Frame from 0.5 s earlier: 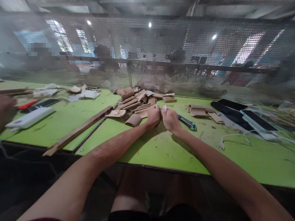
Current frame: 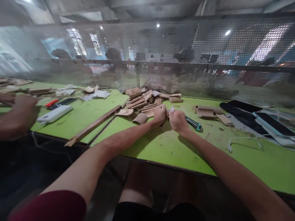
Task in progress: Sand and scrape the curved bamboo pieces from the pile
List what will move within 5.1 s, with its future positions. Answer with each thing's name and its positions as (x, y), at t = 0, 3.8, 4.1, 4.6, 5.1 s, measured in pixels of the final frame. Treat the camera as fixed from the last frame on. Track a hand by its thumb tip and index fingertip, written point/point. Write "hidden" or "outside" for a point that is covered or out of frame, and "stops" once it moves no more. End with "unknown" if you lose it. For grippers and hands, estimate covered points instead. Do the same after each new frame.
curved bamboo piece: (166, 118) (164, 114) (166, 115) (167, 112) (169, 115)
left hand: (163, 106)/(163, 112) (163, 98)/(166, 107) (166, 100)/(168, 105) (170, 112)/(168, 110) (175, 115)/(171, 114)
right hand: (169, 109)/(168, 115) (167, 109)/(165, 112) (168, 110)/(166, 113) (177, 106)/(173, 108) (170, 107)/(166, 104)

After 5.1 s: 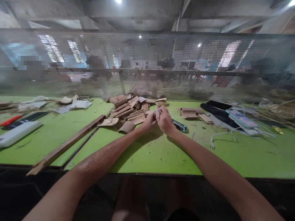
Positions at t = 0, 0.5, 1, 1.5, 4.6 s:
right hand: (157, 111)/(153, 108) (158, 110)/(156, 113) (159, 108)/(157, 112) (157, 108)/(155, 110) (159, 109)/(160, 107)

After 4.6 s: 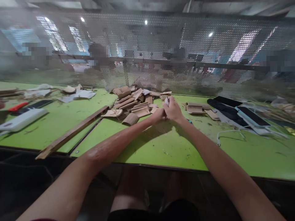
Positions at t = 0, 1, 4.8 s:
right hand: (164, 103)/(165, 101) (166, 107)/(166, 103) (163, 105)/(162, 107)

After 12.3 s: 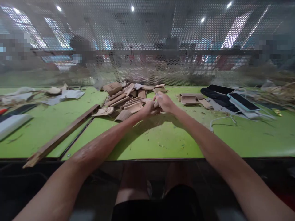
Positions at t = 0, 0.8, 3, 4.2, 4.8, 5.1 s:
folded white sandpaper: (157, 97) (160, 97) (161, 95) hidden (167, 97) (162, 100)
left hand: (162, 110)/(160, 112) (163, 110)/(160, 113) (162, 112)/(161, 112) (161, 106)/(161, 108) (155, 98)/(153, 98) (152, 101)/(153, 101)

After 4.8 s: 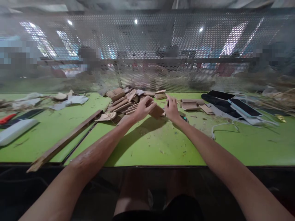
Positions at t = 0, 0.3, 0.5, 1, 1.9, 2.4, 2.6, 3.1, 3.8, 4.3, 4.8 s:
folded white sandpaper: (168, 102) (163, 106) (162, 106) (164, 107) (160, 106) (158, 105) (162, 106) (159, 105) (162, 106) (162, 106) (156, 108)
left hand: (156, 104)/(154, 104) (153, 107)/(154, 107) (155, 107)/(155, 108) (157, 109)/(156, 109) unknown
right hand: (166, 105)/(164, 95) (163, 108)/(159, 97) (162, 108)/(156, 99) (162, 106)/(158, 102) (157, 104)/(155, 107) (158, 105)/(156, 108) (158, 106)/(157, 109) (158, 105)/(156, 109) (160, 103)/(160, 107) (158, 105)/(156, 105) (152, 107)/(153, 112)

